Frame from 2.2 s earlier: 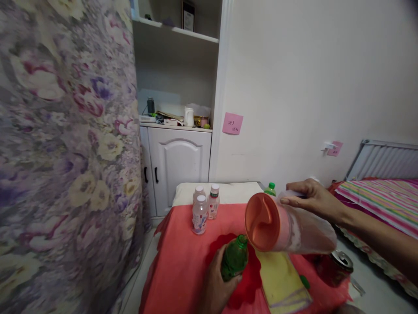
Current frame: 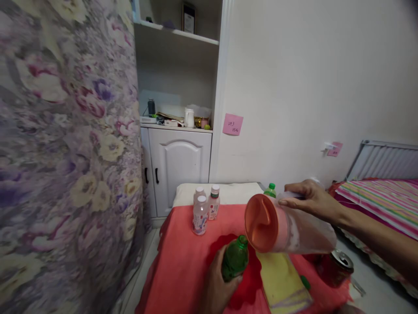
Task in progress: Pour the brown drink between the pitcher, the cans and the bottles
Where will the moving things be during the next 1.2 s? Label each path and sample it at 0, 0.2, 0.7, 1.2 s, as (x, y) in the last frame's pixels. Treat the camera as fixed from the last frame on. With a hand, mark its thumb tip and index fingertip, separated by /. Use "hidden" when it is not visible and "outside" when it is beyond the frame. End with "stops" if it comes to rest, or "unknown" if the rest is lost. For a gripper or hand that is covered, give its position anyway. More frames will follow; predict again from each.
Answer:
clear pitcher with orange lid: (289, 229) (288, 229) (286, 231) (283, 242)
right hand: (279, 201)/(298, 207) (279, 201)/(298, 207) (281, 202)/(299, 210) (306, 211)/(313, 228)

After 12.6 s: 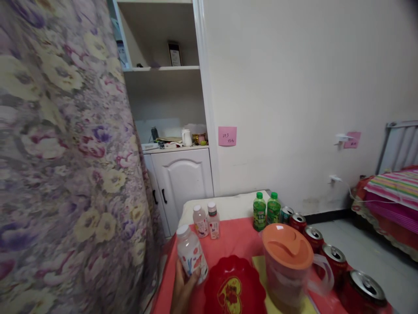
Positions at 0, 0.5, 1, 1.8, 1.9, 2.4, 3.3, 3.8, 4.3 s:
clear bottle with patterned white label: (192, 256) (222, 292) (230, 290) (238, 304) (238, 305) (239, 304) (240, 305) (227, 286) (223, 281)
white bottle cap: (183, 231) (214, 253) (243, 268) (266, 305) (267, 305) (267, 311) outside outside hidden
left hand: (194, 264)/(185, 251) outside/(221, 274) (229, 307)/(217, 273) (227, 311)/(225, 285) (227, 310)/(225, 285) outside/(227, 282) outside/(230, 281) (233, 306)/(220, 276) (231, 300)/(219, 274)

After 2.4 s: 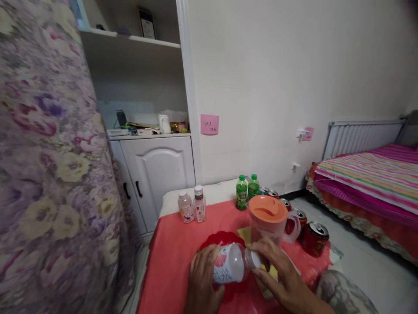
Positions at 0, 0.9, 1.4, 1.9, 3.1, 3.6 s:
clear bottle with patterned white label: (231, 263) (232, 264) (217, 255) (213, 253) (218, 255) (220, 257)
white bottle cap: (255, 259) (259, 258) (294, 269) hidden (296, 261) (296, 261)
left hand: (211, 282)/(218, 250) (216, 285)/(220, 251) (225, 268)/(210, 249) (222, 265)/(208, 249) (224, 269)/(211, 248) (225, 274)/(212, 247)
right hand: (258, 270)/(250, 249) (260, 268)/(252, 249) (294, 270)/(289, 262) unknown

